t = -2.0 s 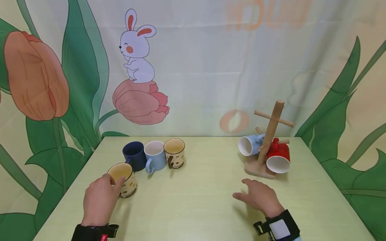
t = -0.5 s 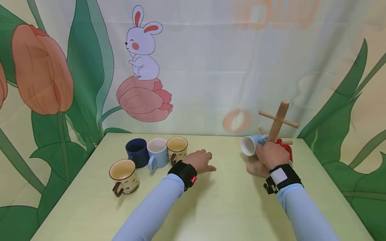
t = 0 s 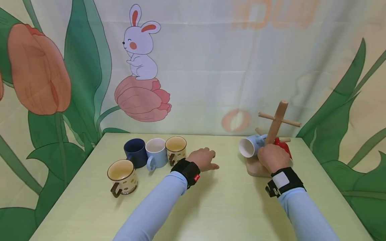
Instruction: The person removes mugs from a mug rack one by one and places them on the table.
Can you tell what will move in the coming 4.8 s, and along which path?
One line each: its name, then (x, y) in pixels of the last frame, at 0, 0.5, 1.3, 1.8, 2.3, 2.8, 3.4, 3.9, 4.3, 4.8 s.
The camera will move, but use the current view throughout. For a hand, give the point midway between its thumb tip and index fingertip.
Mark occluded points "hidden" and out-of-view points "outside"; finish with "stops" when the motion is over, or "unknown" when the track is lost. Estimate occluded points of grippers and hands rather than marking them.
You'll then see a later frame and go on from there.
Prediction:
light blue mug: (251, 146) (251, 150) (252, 157) (252, 156) (259, 160) (259, 160) (266, 161) (264, 160) (259, 158) (259, 158)
red mug: (283, 149) (279, 147) (273, 144) (275, 146) (265, 141) (263, 139) (254, 136) (255, 136) (254, 139) (254, 139)
left hand: (209, 158) (213, 155) (238, 135) (241, 139) (242, 141) (245, 143) (250, 145) (247, 145) (234, 144) (215, 152)

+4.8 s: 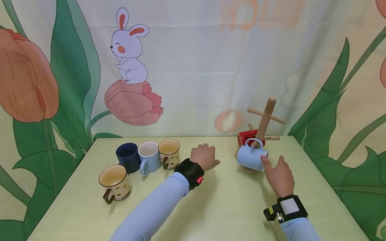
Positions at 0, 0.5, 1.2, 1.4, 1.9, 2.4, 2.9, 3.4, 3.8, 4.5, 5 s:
light blue mug: (252, 157) (252, 157) (252, 157) (253, 158) (253, 158) (253, 160) (256, 162) (253, 163) (242, 165) (222, 178) (214, 183)
left hand: (209, 154) (195, 169) (185, 180) (185, 181) (183, 183) (183, 184) (183, 184) (184, 183) (186, 181) (196, 178) (200, 186)
right hand: (260, 153) (253, 163) (245, 158) (247, 157) (248, 154) (249, 154) (251, 155) (247, 156) (235, 156) (213, 170) (208, 176)

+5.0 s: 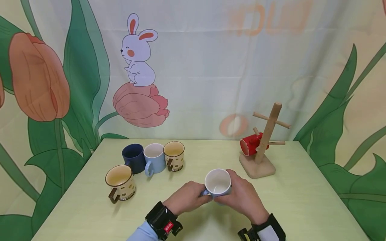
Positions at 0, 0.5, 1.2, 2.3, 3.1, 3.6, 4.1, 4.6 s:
light blue mug: (218, 185) (216, 185) (185, 177) (148, 181) stops
left hand: (204, 189) (201, 187) (175, 181) (144, 185) (150, 176) (179, 176) (186, 180) (187, 181)
right hand: (212, 178) (212, 176) (228, 182) (226, 184) (228, 182) (237, 172) (240, 156) (245, 147)

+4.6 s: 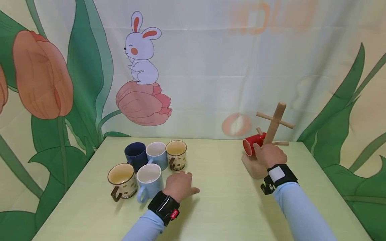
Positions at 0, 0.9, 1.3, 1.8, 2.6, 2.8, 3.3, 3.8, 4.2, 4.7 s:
red mug: (253, 144) (254, 148) (255, 150) (257, 154) (256, 155) (256, 155) (254, 154) (254, 157) (255, 158) (257, 160)

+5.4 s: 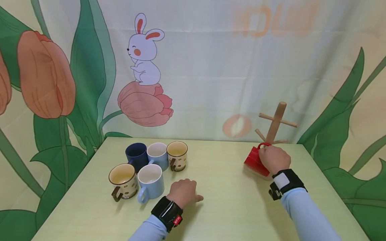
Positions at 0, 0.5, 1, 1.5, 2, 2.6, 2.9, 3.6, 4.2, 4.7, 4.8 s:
red mug: (258, 161) (262, 163) (264, 163) (267, 163) (269, 163) (274, 161) (272, 160) (274, 161) (270, 162) stops

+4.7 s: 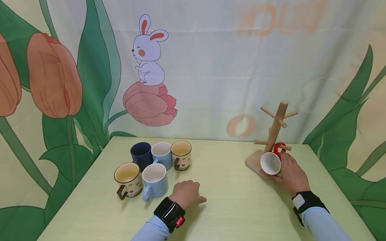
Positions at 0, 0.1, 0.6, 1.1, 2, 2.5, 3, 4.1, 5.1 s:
red mug: (273, 161) (273, 161) (280, 159) (284, 167) (237, 190) (231, 207) (233, 214) (198, 178) (182, 178)
left hand: (196, 189) (196, 189) (197, 189) (197, 189) (209, 176) (215, 189) (212, 198) (188, 181) (176, 181)
right hand: (262, 161) (261, 161) (266, 158) (267, 162) (228, 176) (221, 192) (223, 196) (234, 172) (234, 173)

